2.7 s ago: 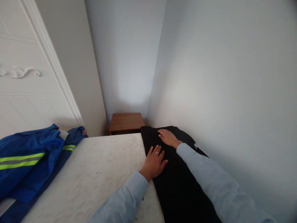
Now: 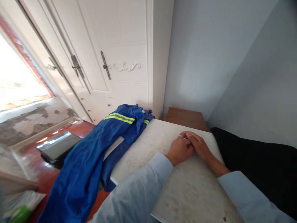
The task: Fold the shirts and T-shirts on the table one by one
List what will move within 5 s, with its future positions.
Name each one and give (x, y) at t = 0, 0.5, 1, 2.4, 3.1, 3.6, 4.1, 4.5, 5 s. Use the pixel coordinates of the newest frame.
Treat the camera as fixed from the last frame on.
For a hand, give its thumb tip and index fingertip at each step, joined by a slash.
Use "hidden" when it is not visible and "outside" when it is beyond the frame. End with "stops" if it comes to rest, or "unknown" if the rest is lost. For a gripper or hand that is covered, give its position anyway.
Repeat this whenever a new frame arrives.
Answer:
left hand: (191, 146)/(195, 146) (193, 148)/(193, 151) (196, 152)/(195, 156) (194, 150)/(194, 152) (193, 149)/(195, 152) (192, 149)/(194, 153) (194, 149)/(195, 155) (187, 133)/(187, 147) (167, 121)/(182, 133)

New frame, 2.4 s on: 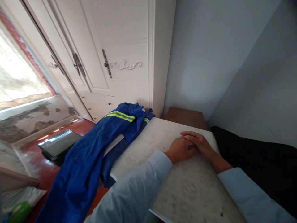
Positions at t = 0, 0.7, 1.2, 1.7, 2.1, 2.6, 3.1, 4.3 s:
blue work shirt with reflective stripes: (89, 155) (89, 155) (89, 155) (89, 155) (89, 155) (89, 155) (89, 155) (102, 133)
left hand: (195, 148)/(194, 151) (194, 148)/(195, 150) (193, 147)/(194, 151) (195, 147)/(195, 153) (188, 130)/(187, 144) (168, 119)/(183, 130) (173, 120)/(196, 128) (129, 123)/(127, 121)

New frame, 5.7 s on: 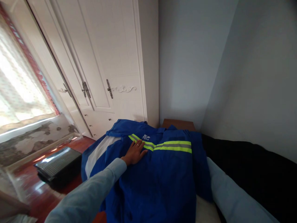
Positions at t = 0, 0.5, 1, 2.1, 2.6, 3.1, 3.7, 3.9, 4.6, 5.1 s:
blue work shirt with reflective stripes: (155, 173) (148, 175) (144, 177) (150, 187) (152, 190) (160, 192) (157, 189) (154, 194) (154, 195) (147, 202)
left hand: (147, 150)/(145, 143) (147, 149)/(145, 142) (147, 149)/(145, 142) (147, 149)/(145, 142) (147, 150)/(145, 142) (152, 160)/(149, 149) (116, 156)/(117, 148) (107, 163)/(102, 158) unknown

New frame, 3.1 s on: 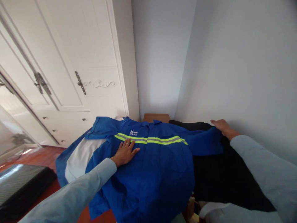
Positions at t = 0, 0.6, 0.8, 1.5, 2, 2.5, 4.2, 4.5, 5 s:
left hand: (138, 148)/(134, 141) (103, 150)/(102, 144) (93, 160)/(85, 158) unknown

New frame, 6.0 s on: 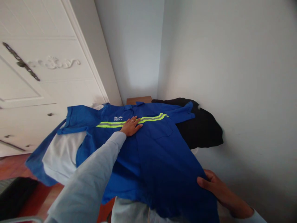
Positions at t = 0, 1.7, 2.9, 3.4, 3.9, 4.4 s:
right hand: (195, 178)/(187, 179) (166, 155)/(162, 149) (189, 108)/(192, 107) (190, 96)/(191, 96) (187, 109)/(191, 112) (183, 103)/(186, 102)

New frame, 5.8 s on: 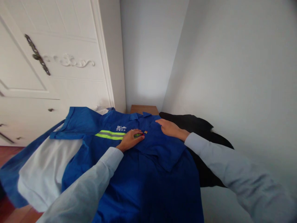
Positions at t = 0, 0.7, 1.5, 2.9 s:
right hand: (160, 126)/(154, 122) (167, 115)/(164, 117) (164, 124)/(161, 119) (183, 149)/(180, 151)

